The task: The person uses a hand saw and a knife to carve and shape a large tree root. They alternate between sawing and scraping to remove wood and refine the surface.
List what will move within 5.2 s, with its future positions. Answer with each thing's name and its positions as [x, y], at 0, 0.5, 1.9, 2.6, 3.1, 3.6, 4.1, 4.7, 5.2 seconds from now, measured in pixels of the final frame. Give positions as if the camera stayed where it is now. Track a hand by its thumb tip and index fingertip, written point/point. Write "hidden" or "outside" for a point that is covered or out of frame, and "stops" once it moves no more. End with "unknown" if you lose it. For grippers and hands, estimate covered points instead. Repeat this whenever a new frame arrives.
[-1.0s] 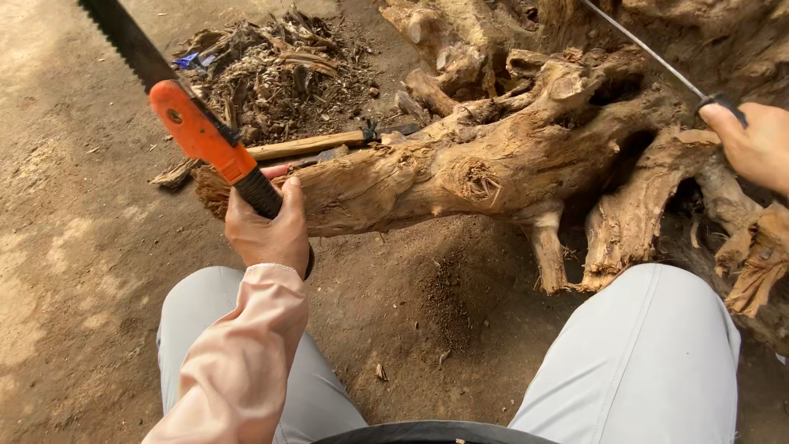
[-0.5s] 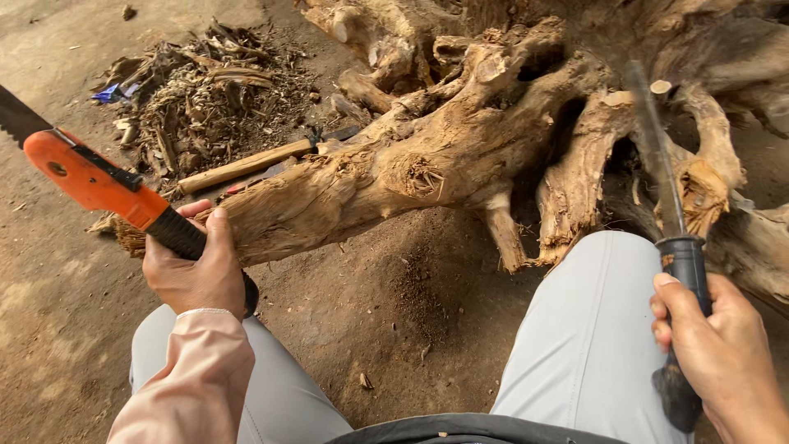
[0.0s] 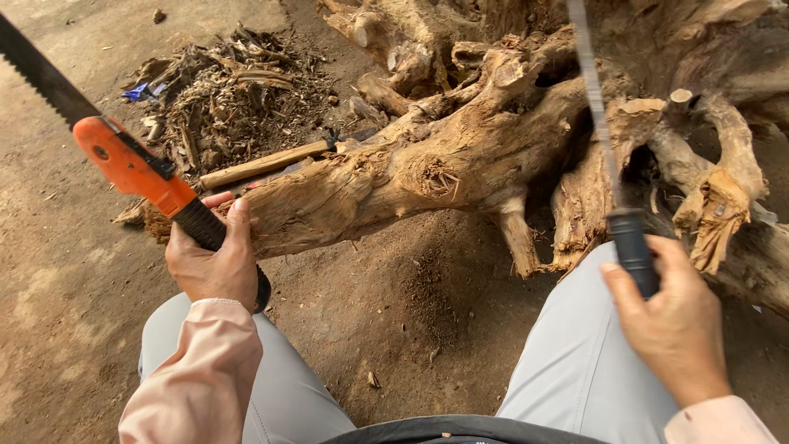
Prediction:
folding saw with orange and black handle: [127, 164] [138, 190] [652, 106] [600, 103] [580, 95] [574, 97] [578, 109] stops
knife with curved black handle: [621, 212] [454, 110] [438, 122] stops
left hand: [241, 203]/[227, 199] [247, 231]/[207, 220] [300, 142]/[280, 144] [239, 173]/[225, 196] [225, 180]/[217, 197] [232, 164]/[222, 186] [223, 175]/[216, 191] [255, 162]/[221, 178] [265, 169]/[236, 186]
right hand: [607, 270]/[635, 255] [467, 153]/[485, 143] [705, 160]/[694, 117] [673, 158]/[650, 116] [636, 148]/[618, 112] [626, 149]/[611, 111] [626, 164]/[613, 128] [617, 164]/[603, 132] [614, 153]/[598, 118]

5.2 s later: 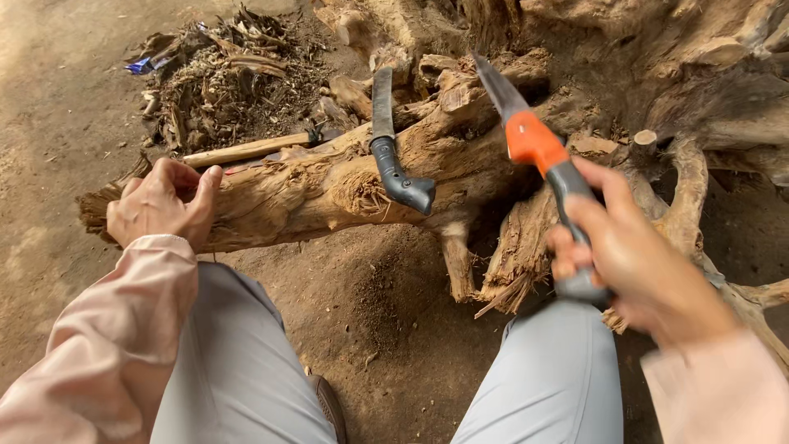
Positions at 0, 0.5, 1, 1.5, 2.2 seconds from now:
folding saw with orange and black handle: [535, 142] [539, 141] [544, 136] [538, 134] [518, 96]
left hand: [222, 164]/[196, 176] [222, 170]/[199, 184] [224, 172]/[205, 183] [241, 180]/[212, 182] [243, 173]/[215, 179]
right hand: [558, 190]/[556, 151] [570, 197]/[570, 161] [576, 186]/[577, 156] [568, 184]/[570, 157] [537, 139]/[544, 117]

